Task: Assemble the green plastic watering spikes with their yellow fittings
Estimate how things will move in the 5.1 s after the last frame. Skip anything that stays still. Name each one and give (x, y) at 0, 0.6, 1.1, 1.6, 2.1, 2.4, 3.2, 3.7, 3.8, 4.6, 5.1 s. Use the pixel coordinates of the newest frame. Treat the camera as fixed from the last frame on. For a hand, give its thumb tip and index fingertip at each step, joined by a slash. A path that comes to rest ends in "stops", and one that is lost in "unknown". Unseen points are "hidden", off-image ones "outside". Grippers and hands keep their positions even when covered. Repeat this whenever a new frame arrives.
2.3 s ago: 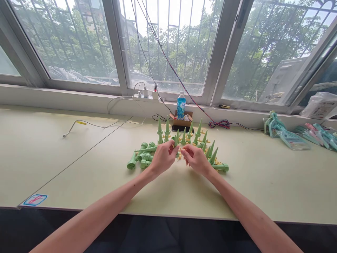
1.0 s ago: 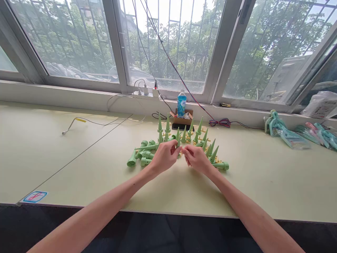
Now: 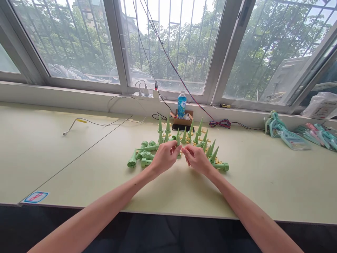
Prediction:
left hand: (181, 146)/(174, 153) (180, 146)/(175, 153) (181, 148)/(177, 153) (181, 149)/(177, 154) (182, 150)/(180, 155) (182, 150)/(180, 154) (180, 144)/(175, 151) stops

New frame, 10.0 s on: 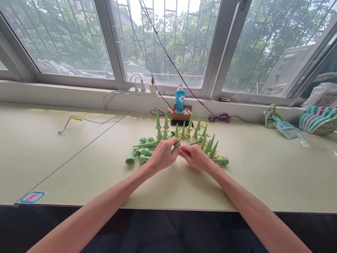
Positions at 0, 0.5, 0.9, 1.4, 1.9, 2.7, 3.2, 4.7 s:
green plastic watering spike: (175, 147) (175, 147) (176, 149) (175, 146) (175, 144) (176, 145) (176, 143) (184, 150)
left hand: (179, 147)/(176, 151) (180, 148)/(178, 152) (182, 149)/(181, 153) (180, 144)/(180, 150) (181, 141)/(179, 144) (183, 142)/(179, 146) (182, 142)/(179, 146) (184, 150)/(183, 145)
right hand: (180, 152)/(188, 158) (180, 154)/(185, 160) (181, 155)/(181, 160) (180, 152)/(185, 159) (182, 145)/(186, 153) (184, 144)/(186, 153) (187, 140)/(187, 148) (184, 142)/(188, 149)

